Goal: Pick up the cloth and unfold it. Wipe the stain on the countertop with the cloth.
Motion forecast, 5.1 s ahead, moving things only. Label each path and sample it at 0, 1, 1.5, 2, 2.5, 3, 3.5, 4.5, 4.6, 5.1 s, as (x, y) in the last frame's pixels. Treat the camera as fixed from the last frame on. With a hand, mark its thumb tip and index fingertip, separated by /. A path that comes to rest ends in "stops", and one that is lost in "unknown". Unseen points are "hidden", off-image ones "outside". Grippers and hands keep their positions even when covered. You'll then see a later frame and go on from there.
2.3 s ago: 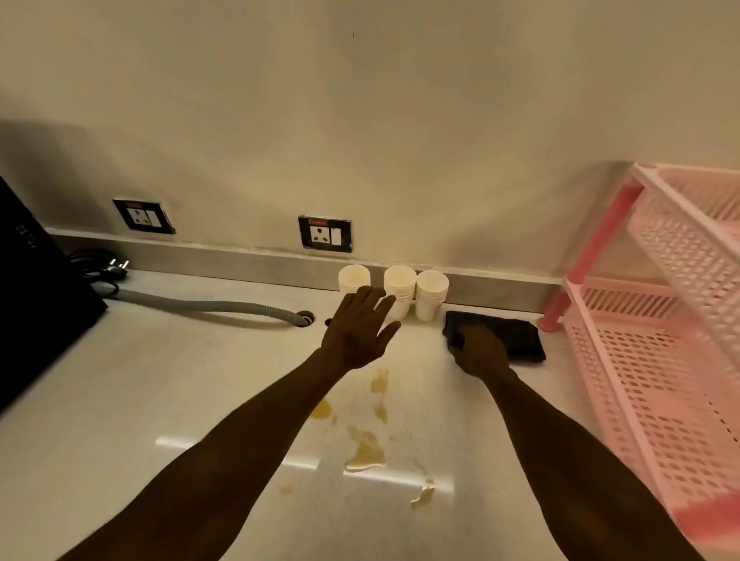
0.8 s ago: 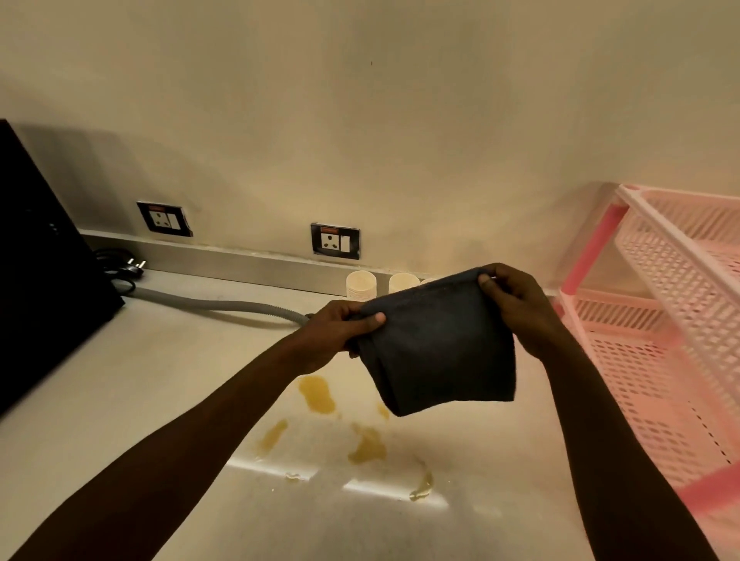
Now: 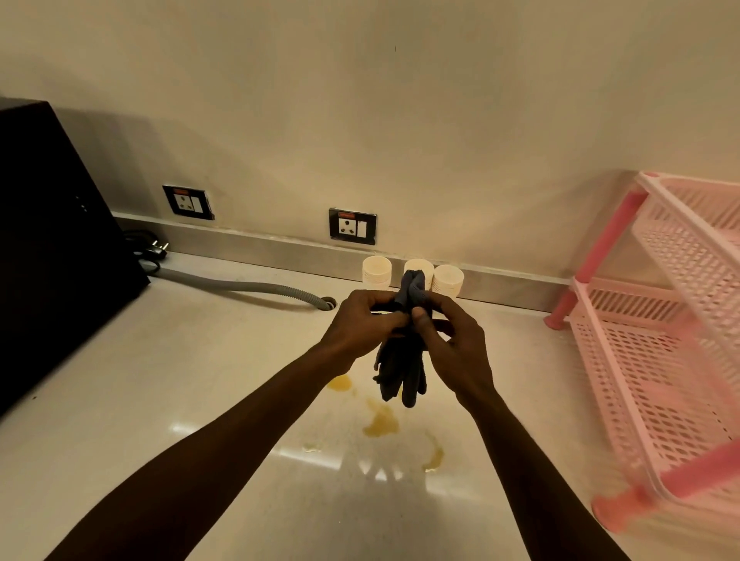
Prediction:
dark gray cloth: (404, 341) (397, 346) (366, 305) (333, 281) (330, 358) (331, 360) (321, 380) (402, 444) (398, 438) (427, 408)
left hand: (404, 311)/(408, 301) (395, 316)/(393, 307) (366, 290)/(366, 277) (295, 268)/(300, 259) (281, 382)/(292, 379) (322, 342)/(321, 320) (313, 365)/(312, 339) (395, 419)/(398, 389) (381, 402)/(382, 378) (288, 374)/(281, 351)
right hand: (417, 310)/(417, 292) (425, 313)/(413, 305) (379, 290)/(376, 285) (367, 256)/(367, 251) (371, 378)/(367, 376) (332, 347)/(337, 325) (319, 365)/(331, 341) (405, 433)/(422, 403) (400, 440)/(425, 413) (388, 395)/(427, 378)

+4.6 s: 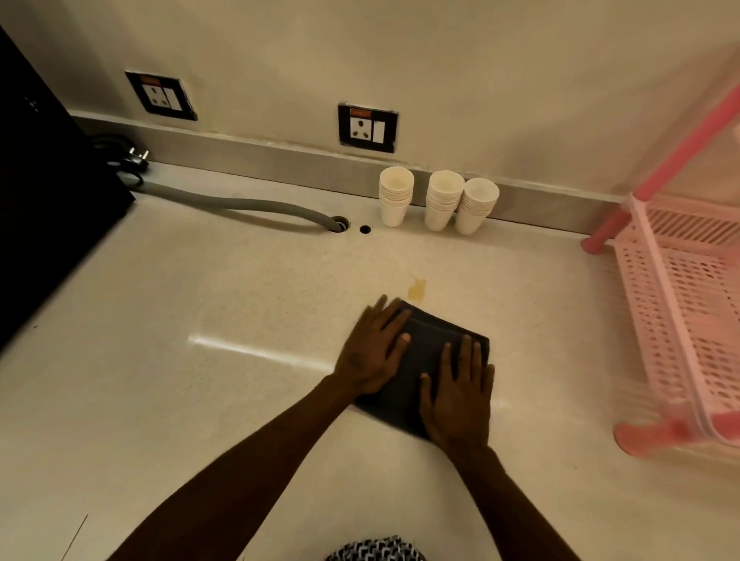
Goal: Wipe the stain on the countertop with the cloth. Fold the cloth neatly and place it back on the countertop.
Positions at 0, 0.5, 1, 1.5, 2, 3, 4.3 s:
dark gray cloth: (421, 369) (451, 338) (398, 299) (285, 407) (493, 405) (265, 431) (383, 386)
left hand: (404, 334)/(404, 308) (302, 303)/(291, 278) (308, 305)/(296, 273) (262, 274)/(259, 260) (270, 325)/(269, 303) (229, 310)/(251, 296) (393, 363)/(414, 327)
right hand: (424, 372)/(450, 344) (410, 326)/(451, 307) (376, 299)/(381, 274) (258, 412)/(260, 379) (518, 406)/(501, 384) (302, 413)/(279, 402) (428, 375)/(423, 351)

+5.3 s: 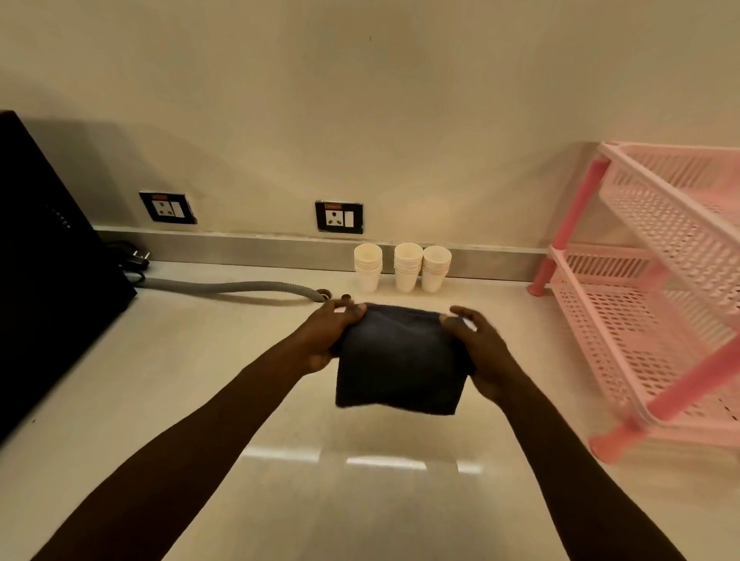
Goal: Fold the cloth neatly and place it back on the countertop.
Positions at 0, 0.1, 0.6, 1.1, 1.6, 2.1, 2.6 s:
dark gray cloth: (401, 359) (393, 383) (404, 391) (430, 363) (484, 320) (497, 289) (487, 293)
left hand: (368, 310)/(364, 309) (369, 325)/(367, 334) (355, 378)/(376, 334) (384, 337)/(389, 331) (463, 306)/(443, 295) (471, 288)/(472, 278) (487, 320)/(473, 293)
right hand: (436, 324)/(445, 307) (421, 366)/(444, 328) (432, 390)/(446, 332) (465, 362)/(466, 356) (511, 310)/(519, 299) (530, 293)/(520, 283) (503, 311)/(507, 301)

